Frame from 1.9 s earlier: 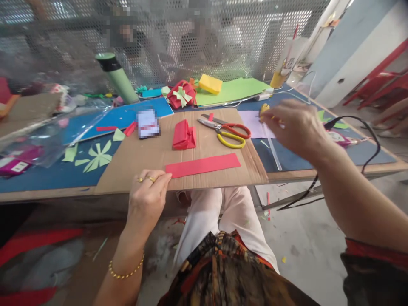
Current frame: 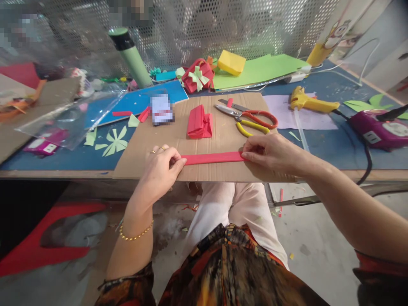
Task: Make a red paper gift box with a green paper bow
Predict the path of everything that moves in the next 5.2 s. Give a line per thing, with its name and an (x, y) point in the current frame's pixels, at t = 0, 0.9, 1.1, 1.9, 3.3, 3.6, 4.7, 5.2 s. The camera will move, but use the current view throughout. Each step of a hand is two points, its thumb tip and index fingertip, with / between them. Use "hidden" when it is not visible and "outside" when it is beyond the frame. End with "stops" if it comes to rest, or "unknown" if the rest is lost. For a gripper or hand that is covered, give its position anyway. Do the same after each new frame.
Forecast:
long red paper strip: (214, 158) (215, 158) (215, 158) (225, 156) (213, 158) (217, 159) stops
left hand: (181, 158)/(177, 167) (181, 156)/(176, 165) (181, 156)/(176, 164) (188, 155)/(192, 159) (194, 174)/(205, 154) (193, 174)/(197, 157) (195, 177)/(217, 158) (201, 178)/(215, 159)
right hand: (243, 153)/(247, 159) (249, 154)/(251, 158) (248, 154)/(250, 159) (261, 153)/(256, 152) (237, 160)/(234, 168) (229, 173)/(236, 170) (231, 178)/(249, 173) (214, 191)/(218, 160)

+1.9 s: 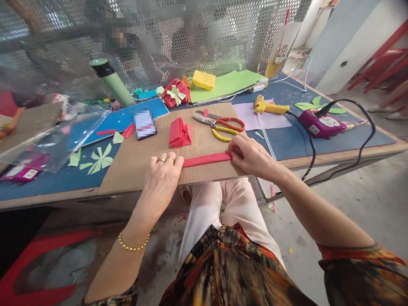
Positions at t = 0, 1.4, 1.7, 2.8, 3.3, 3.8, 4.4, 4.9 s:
long red paper strip: (205, 160) (194, 163) (197, 163) (197, 162) (197, 163) (201, 164) (201, 165) (205, 166)
left hand: (171, 163)/(177, 167) (178, 180)/(188, 161) (177, 179)/(181, 164) (180, 183)/(199, 163) (186, 183)/(198, 164) (183, 186)/(185, 168) (170, 169)/(173, 164) (174, 172)/(174, 182)
right hand: (236, 154)/(231, 153) (215, 162)/(214, 170) (208, 174)/(216, 172) (212, 179)/(227, 172) (197, 193)/(199, 165) (201, 187)/(203, 166) (206, 188)/(203, 164) (214, 185)/(212, 163)

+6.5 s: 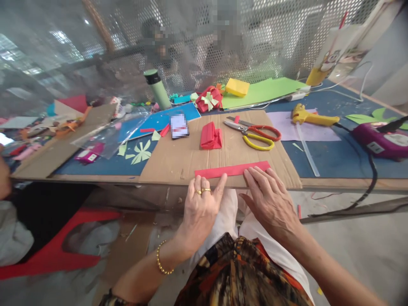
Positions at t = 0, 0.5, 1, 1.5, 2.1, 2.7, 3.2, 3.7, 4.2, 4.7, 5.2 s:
left hand: (207, 193)/(224, 172) (209, 188)/(226, 173) (210, 187)/(222, 174) (210, 187)/(221, 175) (205, 189)/(217, 174) (209, 187)/(202, 168) (223, 192)/(220, 171) (221, 191)/(220, 171) (221, 190)/(221, 172) (224, 190)/(221, 172) (208, 178)/(210, 172)
right hand: (242, 192)/(241, 169) (244, 190)/(241, 171) (242, 192)/(251, 165) (244, 196)/(253, 169) (223, 195)/(219, 173) (226, 196)/(221, 173) (226, 193)/(222, 173) (270, 179)/(279, 161) (253, 174)/(252, 179) (271, 171)/(264, 177) (257, 173)/(258, 183)

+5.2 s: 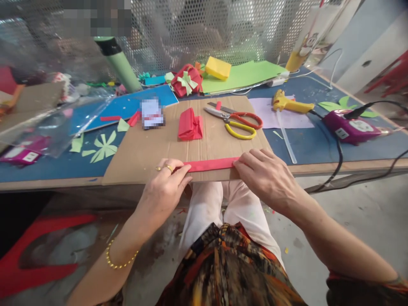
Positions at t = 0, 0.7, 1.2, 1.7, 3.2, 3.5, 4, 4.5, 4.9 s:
left hand: (187, 174)/(190, 167) (191, 164)/(194, 167) (186, 158)/(187, 161) (186, 159)/(187, 162) (205, 183)/(203, 155) (203, 176)/(198, 160) (199, 179)/(204, 153) (197, 178)/(201, 156) (182, 184)/(174, 161)
right hand: (239, 165)/(240, 175) (238, 163)/(238, 170) (234, 152)/(235, 159) (235, 153)/(237, 157) (274, 143)/(268, 142) (200, 193)/(204, 161) (242, 180)/(244, 157) (212, 188)/(215, 158) (227, 183)/(225, 158)

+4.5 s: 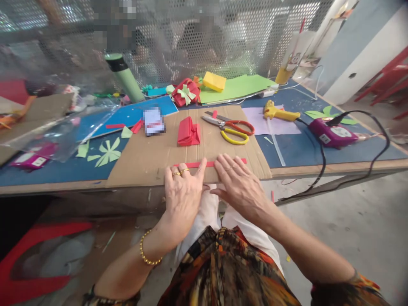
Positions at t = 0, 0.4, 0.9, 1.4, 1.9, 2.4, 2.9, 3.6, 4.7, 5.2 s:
long red paper strip: (210, 164) (204, 165) (193, 166) (213, 163) (200, 164) (216, 159) (221, 160) (209, 162) (228, 149) (223, 136)
left hand: (195, 181)/(199, 160) (180, 187)/(173, 165) (236, 192)/(226, 160) (208, 189)/(202, 162) (196, 183)/(200, 163) (200, 184)/(201, 160) (222, 187)/(217, 156) (200, 185)/(197, 161) (210, 174)/(211, 184) unknown
right hand: (208, 190)/(211, 162) (223, 186)/(220, 162) (224, 183)/(220, 162) (233, 179)/(230, 160) (202, 185)/(197, 160) (236, 178)/(233, 159) (236, 177)/(232, 158) (210, 187)/(207, 161) (232, 135)/(226, 142) (202, 115)/(204, 118)

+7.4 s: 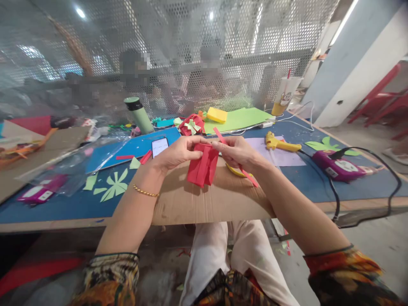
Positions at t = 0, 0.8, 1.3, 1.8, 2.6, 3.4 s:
long red paper strip: (238, 162) (225, 155) (231, 162) (235, 179) stops
folded red paper box: (203, 165) (193, 158) (186, 162) (189, 164) (197, 165) (193, 159)
yellow hot glue gun: (280, 144) (280, 144) (280, 144) (280, 144) (277, 141) (255, 140)
left hand: (205, 159)/(212, 148) (207, 162)/(204, 156) (199, 168)/(195, 163) (200, 168)/(193, 167) (207, 166)/(203, 166) (205, 158)/(202, 153)
right hand: (208, 141)/(215, 152) (204, 141)/(212, 151) (219, 161)/(223, 169) (227, 171)/(228, 177) (277, 147)/(276, 144) (247, 149)/(248, 153)

